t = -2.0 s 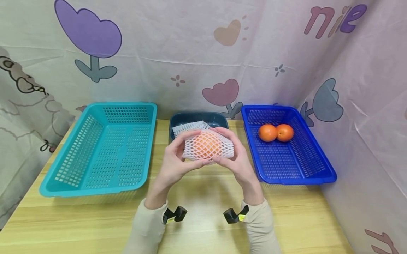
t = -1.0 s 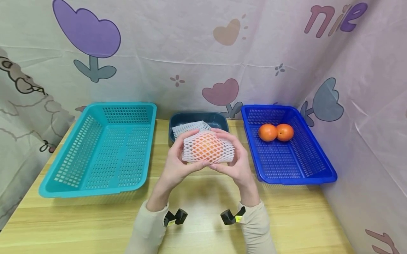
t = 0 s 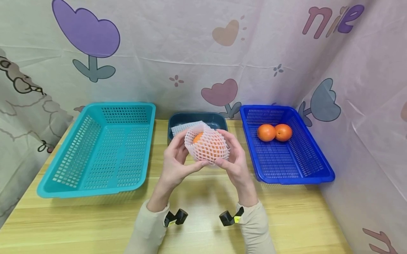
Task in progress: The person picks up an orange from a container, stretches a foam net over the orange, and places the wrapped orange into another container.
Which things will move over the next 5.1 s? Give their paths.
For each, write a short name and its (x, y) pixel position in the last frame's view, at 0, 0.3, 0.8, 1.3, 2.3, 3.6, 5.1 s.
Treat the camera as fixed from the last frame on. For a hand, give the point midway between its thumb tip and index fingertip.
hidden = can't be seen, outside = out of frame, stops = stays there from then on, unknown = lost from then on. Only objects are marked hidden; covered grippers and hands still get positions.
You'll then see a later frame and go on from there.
left hand: (197, 146) (195, 146) (198, 149) (190, 140) (191, 144) (194, 143) (199, 147)
right hand: (213, 144) (210, 148) (208, 151) (213, 145) (221, 139) (221, 140) (211, 141)

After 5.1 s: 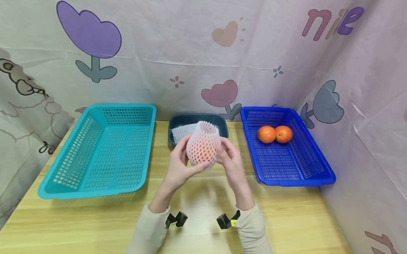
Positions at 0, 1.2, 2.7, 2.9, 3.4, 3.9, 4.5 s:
orange wrapped in white foam net: (203, 146) (169, 146) (125, 131) (125, 130) (125, 133) (126, 133) (131, 134)
left hand: (199, 148) (160, 144) (114, 123) (114, 124) (115, 124) (113, 121) (148, 100)
right hand: (211, 142) (170, 144) (128, 121) (123, 120) (130, 121) (119, 114) (150, 100)

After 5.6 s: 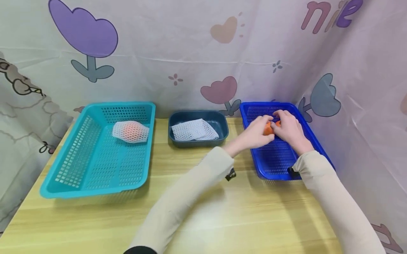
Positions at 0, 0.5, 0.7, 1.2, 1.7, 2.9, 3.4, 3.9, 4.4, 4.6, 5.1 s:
orange: (267, 129) (267, 128) (266, 128) (265, 130) (268, 133) (272, 111) (218, 142) (201, 161) (201, 167) (201, 170) (200, 170)
left hand: (269, 125) (261, 123) (260, 125) (256, 130) (264, 129) (270, 107) (216, 140) (198, 160) (198, 167) stops
right hand: (270, 118) (264, 125) (258, 125) (261, 129) (265, 132) (271, 111) (215, 142) (199, 163) (199, 169) (199, 171) (203, 171)

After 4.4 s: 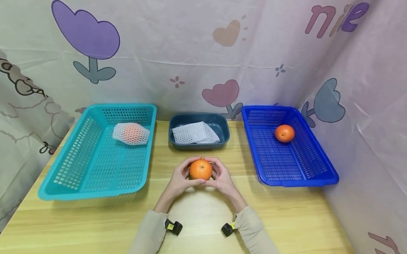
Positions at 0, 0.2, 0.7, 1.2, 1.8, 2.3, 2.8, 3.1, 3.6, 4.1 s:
white foam net: (189, 133) (189, 133) (189, 133) (189, 133) (189, 133) (189, 133) (189, 133) (190, 127) (191, 107) (195, 129)
right hand: (199, 172) (198, 174) (202, 175) (203, 174) (206, 152) (193, 134) (194, 135) (196, 126) (200, 114) (202, 142)

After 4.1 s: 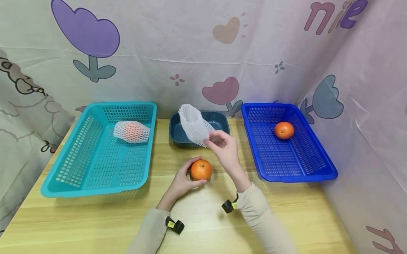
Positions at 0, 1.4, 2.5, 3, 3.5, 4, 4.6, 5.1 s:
white foam net: (195, 126) (198, 144) (210, 157) (203, 165) (204, 167) (211, 174) (202, 168) (202, 168)
left hand: (200, 171) (187, 153) (196, 161) (192, 161) (191, 158) (195, 162) (184, 154) (184, 157)
right hand: (202, 139) (200, 162) (200, 162) (206, 159) (208, 156) (207, 153) (208, 155) (209, 157)

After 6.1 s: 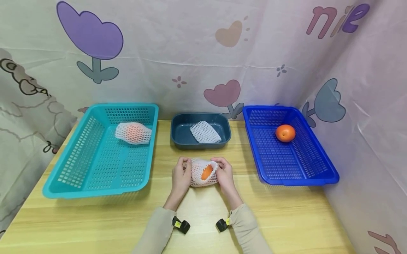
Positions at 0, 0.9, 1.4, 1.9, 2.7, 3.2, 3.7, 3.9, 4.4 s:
left hand: (186, 162) (187, 164) (188, 165) (185, 162) (205, 171) (205, 173) (203, 172) (202, 173) (201, 175)
right hand: (207, 163) (211, 162) (212, 163) (211, 163) (210, 165) (210, 162) (203, 166) (201, 170) (202, 171)

